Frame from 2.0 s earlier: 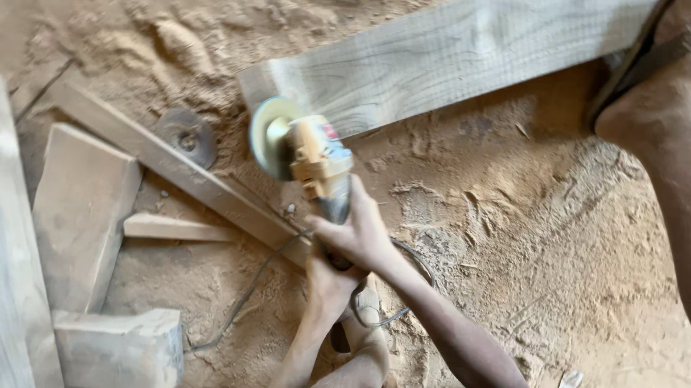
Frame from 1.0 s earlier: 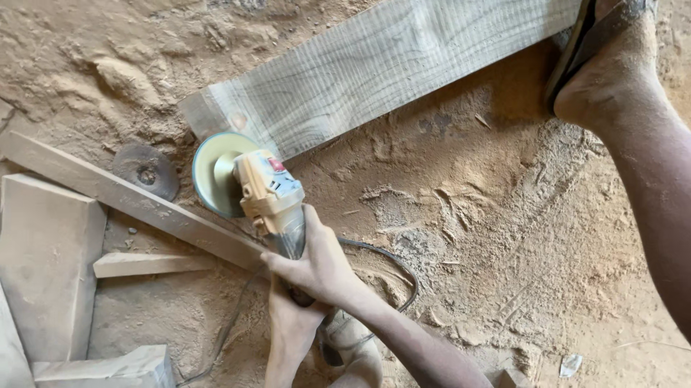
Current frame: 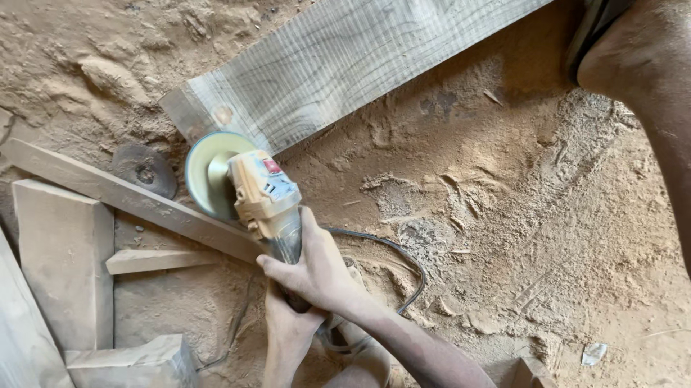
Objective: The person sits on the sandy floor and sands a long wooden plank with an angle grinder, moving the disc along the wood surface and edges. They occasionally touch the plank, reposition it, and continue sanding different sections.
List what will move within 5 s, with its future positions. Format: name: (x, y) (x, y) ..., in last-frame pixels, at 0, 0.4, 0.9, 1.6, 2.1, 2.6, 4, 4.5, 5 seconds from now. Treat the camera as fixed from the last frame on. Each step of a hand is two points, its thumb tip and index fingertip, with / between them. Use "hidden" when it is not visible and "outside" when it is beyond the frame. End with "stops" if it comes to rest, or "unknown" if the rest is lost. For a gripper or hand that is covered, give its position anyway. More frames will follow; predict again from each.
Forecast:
angle grinder with sanding disc: (263, 207) (269, 209) (291, 117) (281, 100) (305, 101) (280, 95) (275, 94) (278, 87) (273, 86)
left hand: (329, 299)/(294, 259) (339, 315)/(317, 264) (365, 214)/(325, 174) (359, 194)/(319, 157) (378, 195)/(350, 159) (362, 181)/(324, 150) (356, 186)/(310, 159) (356, 176)/(323, 145) (353, 182)/(313, 151)
right hand: (261, 260)/(285, 218) (269, 276)/(268, 213) (284, 179)/(290, 134) (275, 158)/(281, 125) (292, 154)/(300, 113) (271, 148)/(275, 112) (265, 151)/(270, 120) (269, 136)/(279, 109) (259, 140)/(268, 108)

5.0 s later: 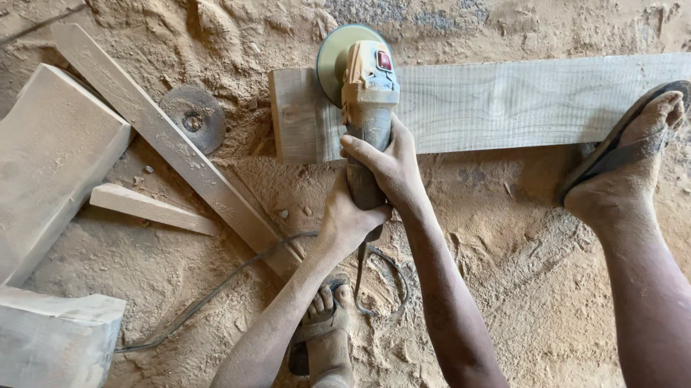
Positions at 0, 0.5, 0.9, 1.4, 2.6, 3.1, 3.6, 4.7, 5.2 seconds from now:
angle grinder with sanding disc: (367, 105) (367, 102) (375, 123) (365, 133) (368, 147) (371, 157) (371, 161) (364, 177) (385, 185)
left hand: (389, 209)/(358, 170) (392, 204)/(365, 168) (393, 224)/(363, 186) (389, 231)/(356, 195) (390, 246)/(363, 202) (390, 255)/(369, 219) (396, 261)/(367, 212) (394, 274)/(363, 227) (401, 283)/(388, 242)
right hand: (347, 141)/(357, 119) (346, 134)/(357, 116) (354, 158)/(364, 135) (345, 168)/(355, 148) (346, 183)/(359, 157) (347, 189)/(366, 166) (347, 201)/(365, 174) (342, 217)/(357, 186) (361, 216)/(383, 197)

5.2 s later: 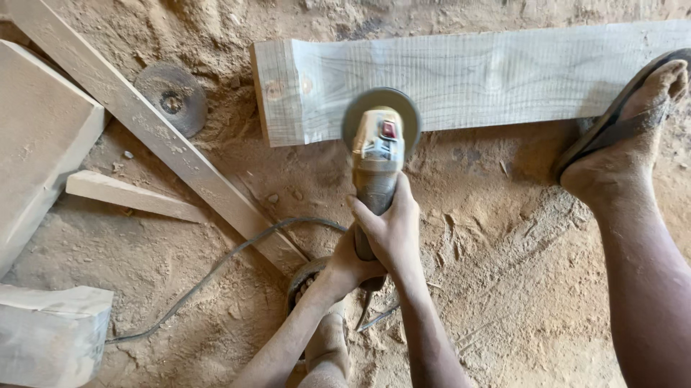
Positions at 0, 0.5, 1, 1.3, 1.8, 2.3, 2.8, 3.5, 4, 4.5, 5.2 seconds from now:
angle grinder with sanding disc: (378, 166) (361, 176) (368, 175) (381, 173) (357, 169) (357, 166) (358, 156) (360, 147) (361, 140) (358, 129) (358, 120)
left hand: (395, 266)/(382, 225) (392, 272)/(358, 224) (393, 272)/(372, 230) (397, 273)/(375, 226) (389, 263)/(352, 221) (389, 262)/(353, 219) (389, 253)/(353, 209) (389, 243)/(357, 200) (389, 237)/(359, 196) (388, 229)/(357, 189) (389, 222)/(356, 179)
right hand: (353, 199)/(376, 178) (340, 216)/(356, 182) (347, 209)/(367, 183) (352, 207)/(372, 181) (334, 208)/(349, 174) (335, 206)/(351, 172) (335, 195)/(349, 164) (335, 185)/(350, 156) (337, 178)/(352, 151) (334, 168)/(347, 139) (335, 158)/(348, 131)

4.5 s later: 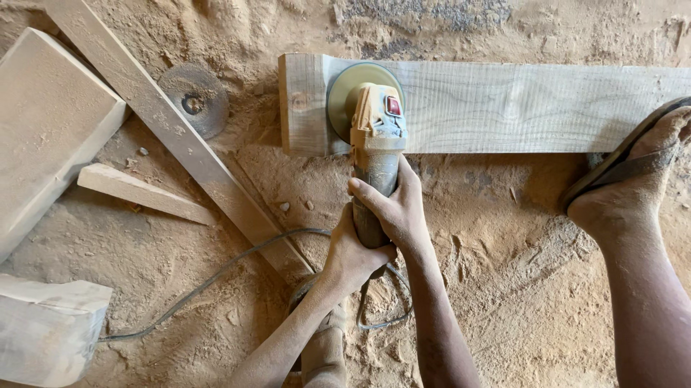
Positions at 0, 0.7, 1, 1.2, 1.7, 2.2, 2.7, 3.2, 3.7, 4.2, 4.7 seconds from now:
angle grinder with sanding disc: (377, 145) (378, 137) (379, 134) (379, 133) (378, 133) (402, 159) (389, 148) (429, 181) (421, 191) (352, 126) (342, 169)
left hand: (397, 246)/(368, 204) (399, 240)/(368, 194) (400, 237)/(369, 191) (399, 237)/(368, 193) (400, 236)/(368, 189) (414, 260)/(383, 215) (410, 245)/(380, 208) (430, 272)/(404, 236) (431, 280)/(403, 242) (388, 229)/(347, 201) (374, 265)/(333, 232)
right hand: (351, 182)/(365, 155) (354, 173)/(367, 147) (355, 169)/(367, 145) (355, 169)/(368, 146) (356, 169)/(367, 147) (376, 190)/(387, 168) (364, 182)/(382, 158) (400, 210)/(418, 191) (397, 220)/(412, 202) (336, 168)/(348, 144) (326, 206)/(334, 183)

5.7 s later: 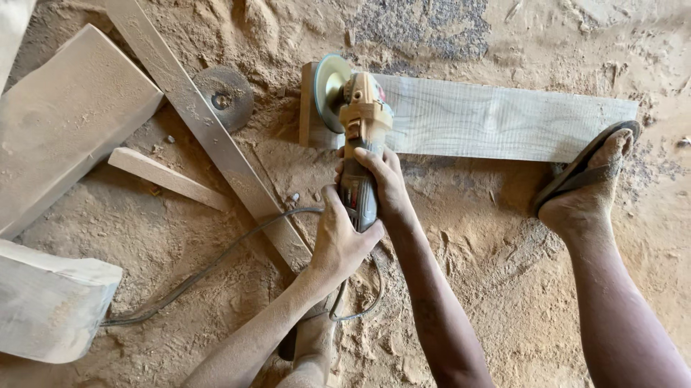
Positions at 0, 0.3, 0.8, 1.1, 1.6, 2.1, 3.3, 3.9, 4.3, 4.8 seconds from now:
angle grinder with sanding disc: (362, 127) (355, 154) (352, 218) (417, 196) (407, 165) (397, 182) (386, 155) (385, 120) (421, 127) (521, 176)
left hand: (377, 224)/(346, 194) (370, 248)/(336, 216) (357, 305)/(333, 276) (320, 183)/(301, 161) (302, 140)/(290, 122) (412, 271)/(390, 230) (413, 240)/(381, 209) (411, 207)/(377, 179) (438, 205)/(420, 186) (510, 251)/(488, 219)
right hand: (360, 153)/(345, 152) (352, 180)/(339, 177) (351, 244)/(340, 230) (399, 222)/(401, 207) (387, 192)/(399, 174) (380, 207)/(394, 189) (371, 183)/(386, 164) (370, 148)/(383, 132) (405, 151)/(417, 140) (502, 189)/(503, 183)

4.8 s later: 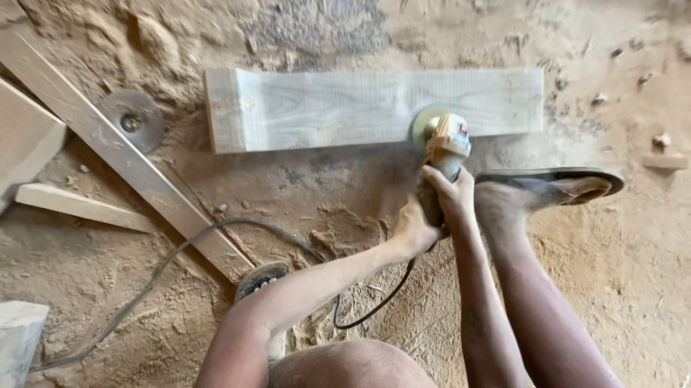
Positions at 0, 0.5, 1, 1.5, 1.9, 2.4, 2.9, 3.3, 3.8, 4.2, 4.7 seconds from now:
angle grinder with sanding disc: (445, 154) (425, 161) (347, 126) (308, 116) (306, 119) (367, 122) (412, 123) (331, 126) (315, 156) (349, 158) (423, 158)
left hand: (447, 228)/(425, 202) (433, 257)/(411, 206) (368, 222)/(341, 183) (349, 187)/(316, 171) (348, 184)/(318, 171) (400, 183)/(376, 172) (428, 191)/(401, 177) (366, 196)/(338, 185) (358, 221)/(327, 210) (387, 223)/(354, 210) (447, 223)/(421, 204)
right hand: (427, 169)/(431, 164) (402, 186)/(412, 173) (329, 161)/(341, 141) (300, 149)/(309, 132) (296, 150)/(309, 133) (357, 147)/(366, 138) (397, 143)/(400, 142) (320, 154)/(327, 148) (303, 184)/(313, 172) (335, 184)/(343, 172) (409, 180)/(415, 170)

